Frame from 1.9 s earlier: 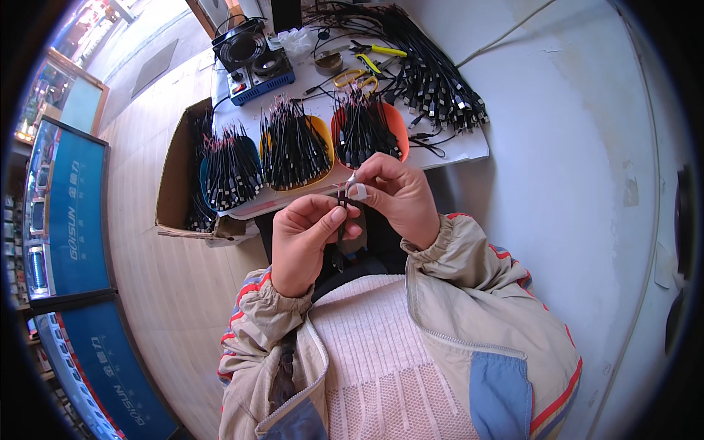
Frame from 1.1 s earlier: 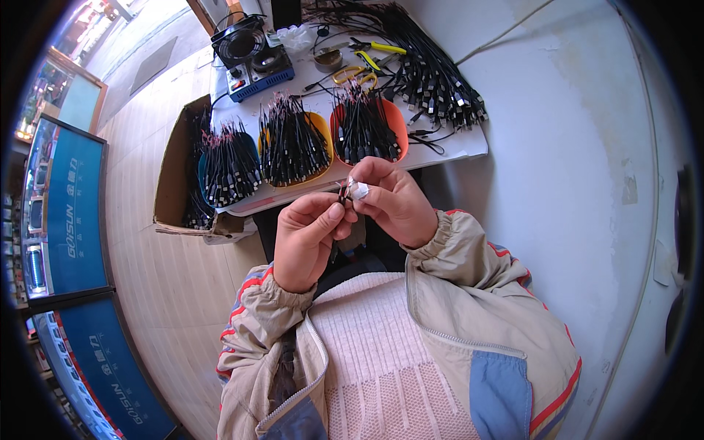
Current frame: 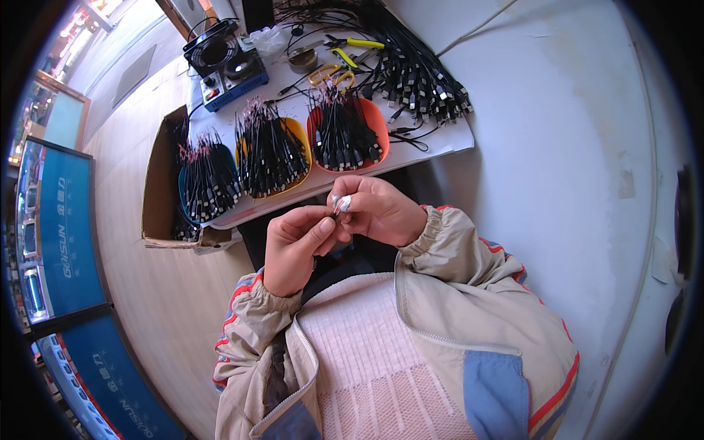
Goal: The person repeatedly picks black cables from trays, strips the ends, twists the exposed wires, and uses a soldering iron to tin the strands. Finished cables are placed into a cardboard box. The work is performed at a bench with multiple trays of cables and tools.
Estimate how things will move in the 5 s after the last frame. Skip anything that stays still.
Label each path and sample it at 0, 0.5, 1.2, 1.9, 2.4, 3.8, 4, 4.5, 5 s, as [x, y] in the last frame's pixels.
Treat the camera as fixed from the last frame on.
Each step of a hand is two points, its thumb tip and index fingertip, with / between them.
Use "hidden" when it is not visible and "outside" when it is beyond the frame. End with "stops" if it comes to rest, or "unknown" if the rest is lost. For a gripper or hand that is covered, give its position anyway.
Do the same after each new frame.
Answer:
bunch of black cables with stripped ends: [334, 217] [305, 184] [309, 194] [350, 226] [379, 248] [351, 215] [355, 201] [368, 192] [325, 164]
black USB cable: hidden hidden hidden hidden hidden hidden [435, 80] [443, 141] hidden
left hand: [331, 225]/[339, 214] [296, 177]/[307, 176] [301, 185]/[311, 181] [345, 215]/[354, 200] [378, 251]/[385, 242] [350, 220]/[357, 221] [351, 206]/[360, 207] [366, 190]/[378, 188] [327, 133]/[342, 129]
right hand: [343, 201]/[341, 204] [373, 114]/[377, 115] [370, 101]/[375, 97] [359, 237]/[360, 231] [395, 249]/[391, 235] [387, 149]/[384, 147] [432, 68]/[438, 67] [424, 111]/[426, 117] [343, 249]/[344, 239]

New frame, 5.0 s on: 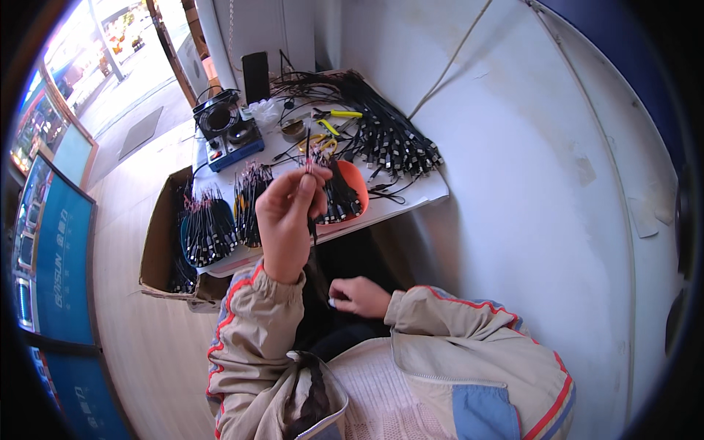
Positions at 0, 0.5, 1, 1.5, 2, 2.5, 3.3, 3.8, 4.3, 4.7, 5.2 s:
bunch of black cables with stripped ends: [311, 214] [327, 236] [344, 217] [342, 205] [339, 240] [334, 240] [339, 269] [338, 267] [338, 267] [334, 267] [316, 281]
left hand: [310, 178]/[323, 176] [325, 237]/[338, 231] [335, 221]/[346, 221] [331, 210]/[342, 209] [333, 243]/[341, 242] [332, 246]/[343, 243] [337, 273]/[347, 270] [336, 267]/[346, 265] [338, 272]/[348, 270] [333, 270]/[341, 273] [311, 282]/[321, 290]
right hand: [333, 300]/[333, 291] [346, 193]/[344, 184] [374, 214]/[364, 200] [366, 225]/[364, 208] [349, 241]/[346, 231] [348, 238]/[348, 233] [346, 258]/[338, 258] [341, 255]/[333, 247] [341, 256]/[333, 238] [337, 252]/[348, 263] [341, 269]/[337, 258]

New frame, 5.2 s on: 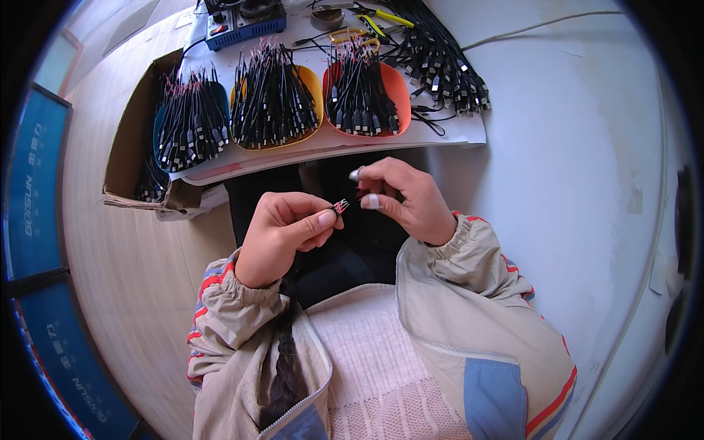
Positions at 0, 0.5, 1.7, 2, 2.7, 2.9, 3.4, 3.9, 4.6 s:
bunch of black cables with stripped ends: [336, 209] [347, 219] [357, 220] [358, 221] [353, 232] [332, 229] [346, 238] [346, 229] [350, 236]
left hand: [331, 210]/[339, 222] [346, 221]/[349, 228] [353, 230]/[356, 220] [358, 230]/[360, 222] [349, 236]/[351, 231] [327, 233]/[334, 225] [341, 239]/[348, 235] [338, 231]/[347, 224] [344, 237]/[352, 231]
right hand: [368, 199]/[364, 182] [365, 219]/[365, 205] [376, 227]/[372, 212] [373, 226]/[377, 207] [376, 230]/[376, 220] [393, 193]/[395, 181] [364, 239]/[362, 227] [371, 233]/[375, 220] [375, 235]/[376, 218]

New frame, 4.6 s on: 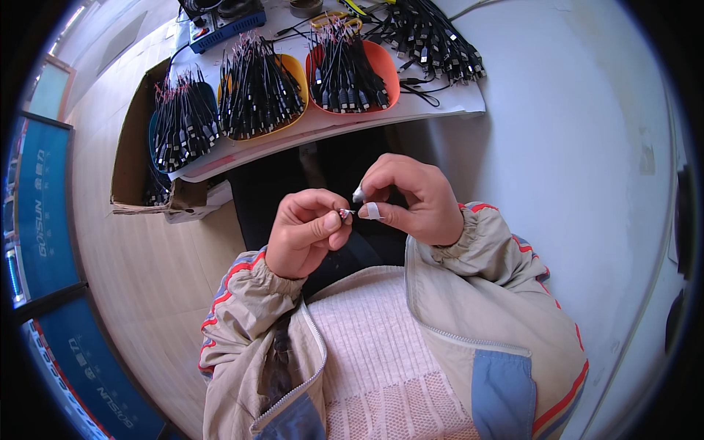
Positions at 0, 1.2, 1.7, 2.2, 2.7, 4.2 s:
bunch of black cables with stripped ends: [342, 214] [352, 213] [260, 75] [263, 38] [264, 42] [251, 38]
left hand: [335, 216]/[344, 209] [348, 217]/[353, 211] outside [292, 7]/[297, 7] [297, 11]/[302, 9] [289, 5]/[290, 3]
right hand: [368, 212]/[367, 194] [366, 219]/[367, 203] [318, 220]/[310, 249] [302, 166]/[291, 186] [297, 170]/[285, 187] [301, 173]/[286, 192]

